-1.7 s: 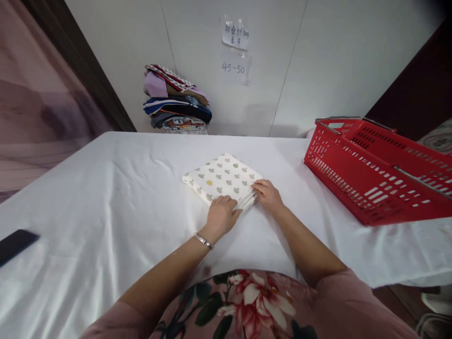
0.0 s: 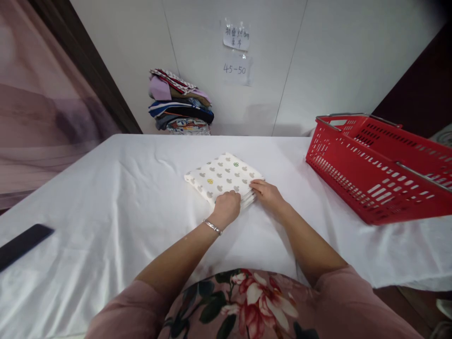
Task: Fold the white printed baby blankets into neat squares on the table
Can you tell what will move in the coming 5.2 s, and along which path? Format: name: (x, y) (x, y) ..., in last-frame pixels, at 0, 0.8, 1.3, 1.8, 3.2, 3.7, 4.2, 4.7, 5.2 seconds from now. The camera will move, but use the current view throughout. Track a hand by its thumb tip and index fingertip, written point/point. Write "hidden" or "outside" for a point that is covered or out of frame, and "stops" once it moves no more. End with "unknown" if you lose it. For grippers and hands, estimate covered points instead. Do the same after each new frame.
white mushroom-print baby blanket: (224, 179) (225, 181) (224, 180) (225, 180) (225, 182) (226, 183) (224, 185) (229, 191) (224, 193)
left hand: (234, 201)/(236, 202) (239, 206)/(238, 205) (240, 204)/(238, 204) (236, 202)/(236, 203) (253, 220)/(248, 197) (254, 233)/(247, 203) (252, 230)/(247, 206) (199, 176)/(194, 175) (195, 204)/(187, 204)
right hand: (255, 189)/(247, 186) (256, 190)/(249, 190) (257, 194)/(249, 189) (256, 193)/(248, 188) (240, 189)/(235, 182) (232, 188)/(230, 179) (233, 176)/(233, 168) (244, 177)/(249, 168) (230, 173)/(231, 160)

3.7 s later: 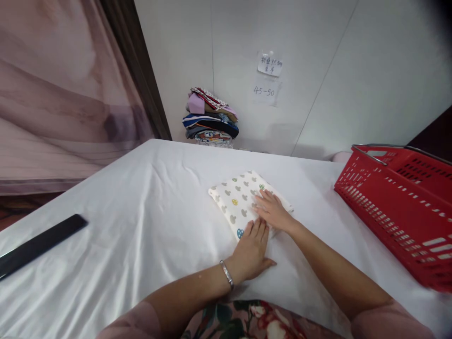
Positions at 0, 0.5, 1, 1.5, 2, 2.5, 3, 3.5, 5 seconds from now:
white mushroom-print baby blanket: (250, 202) (247, 203) (250, 210) (246, 211) (246, 211) (246, 210) (249, 209) (246, 208) (245, 207)
left hand: (277, 265)/(270, 228) (277, 262)/(272, 231) (223, 190)/(217, 187) (218, 219)/(209, 217) (238, 200)/(234, 187) (237, 200)/(233, 188) (237, 238)/(238, 215) (214, 226)/(222, 211) (206, 225)/(224, 210)
right hand: (255, 207)/(253, 197) (255, 194)/(256, 185) (268, 197)/(273, 187) (254, 190)/(255, 177) (243, 206)/(246, 194) (255, 246)/(252, 224) (270, 246)/(264, 228) (262, 250)/(254, 235) (269, 248)/(253, 233)

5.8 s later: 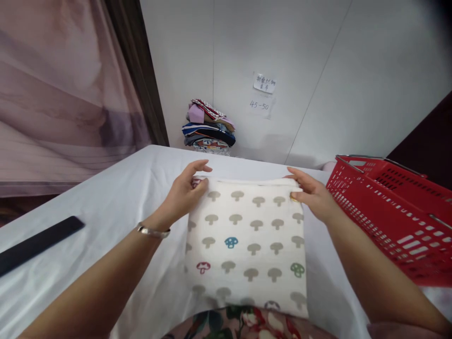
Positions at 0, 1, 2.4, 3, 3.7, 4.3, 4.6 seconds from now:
white mushroom-print baby blanket: (246, 243) (237, 219) stops
left hand: (206, 182)/(208, 165) (227, 201)/(224, 188) (230, 224)/(227, 210) (234, 207)/(228, 195) (232, 200)/(226, 189) (231, 228)/(232, 216) (216, 251)/(228, 232)
right hand: (291, 194)/(287, 171) (246, 209)/(245, 194) (249, 247)/(244, 229) (243, 208)/(246, 197) (243, 232)/(242, 220) (247, 253)/(244, 229) (265, 257)/(248, 237)

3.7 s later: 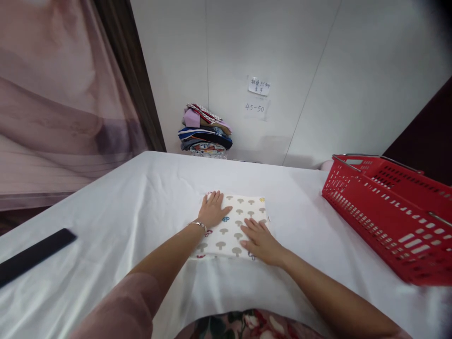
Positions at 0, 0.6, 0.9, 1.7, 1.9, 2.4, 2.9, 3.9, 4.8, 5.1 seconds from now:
white mushroom-print baby blanket: (234, 224) (233, 225) (234, 225) (233, 223) (233, 222) (233, 219) (237, 209) (225, 226) (219, 208) (216, 209)
left hand: (230, 206)/(223, 194) (229, 235)/(230, 222) (213, 260)/(226, 239) (202, 252)/(225, 234) (207, 249)/(227, 232) (208, 240)/(227, 219) (202, 207)/(216, 193) (209, 201)/(200, 203) unknown
right hand: (241, 239)/(240, 225) (246, 260)/(242, 235) (264, 264)/(247, 243) (266, 246)/(245, 229) (268, 244)/(244, 227) (253, 254)/(236, 231) (272, 222)/(257, 197) (257, 213)/(258, 203) (246, 205)/(250, 201) (243, 213)/(249, 206)

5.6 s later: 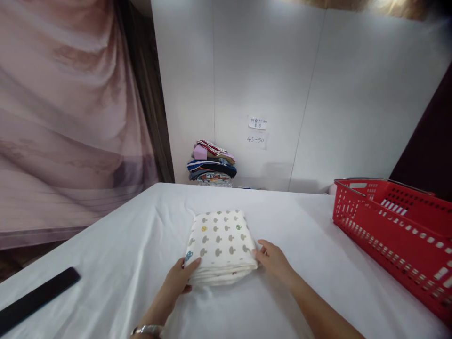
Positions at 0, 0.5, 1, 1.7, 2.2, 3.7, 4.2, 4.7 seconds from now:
left hand: (199, 256)/(194, 260) (199, 259)/(196, 263) (195, 263)/(196, 265) (198, 264)/(195, 266) (216, 272)/(218, 266) (220, 277)/(218, 277) (220, 270)/(218, 272) (220, 272)/(218, 274)
right hand: (255, 251)/(254, 243) (251, 259)/(248, 253) (255, 257)/(253, 244) (256, 254)/(255, 244) (252, 260)/(247, 258) (243, 270)/(239, 270) stops

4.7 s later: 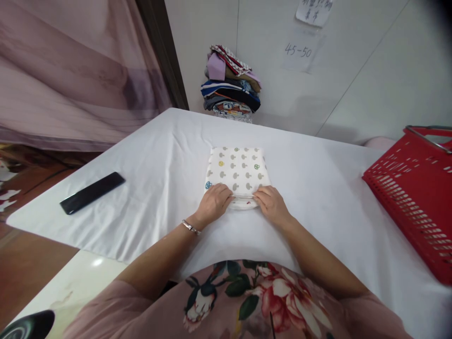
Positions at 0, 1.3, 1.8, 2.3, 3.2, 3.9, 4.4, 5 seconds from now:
white mushroom-print baby blanket: (237, 175) (238, 174) (237, 176) (236, 177) (239, 180) (241, 180) (240, 178) (257, 183)
left hand: (234, 197)/(232, 198) (234, 204)/(235, 203) (239, 195)/(241, 185) (239, 200)/(242, 187) (229, 175)/(227, 165) (231, 160)/(227, 151) (225, 159)/(218, 151) (237, 182)/(224, 171)
right hand: (256, 197)/(252, 196) (259, 202)/(255, 202) (258, 203)/(255, 204) (239, 168)/(246, 157) (241, 159)/(248, 151) (246, 160)/(250, 152) (257, 177)/(260, 167) (284, 171)/(280, 168)

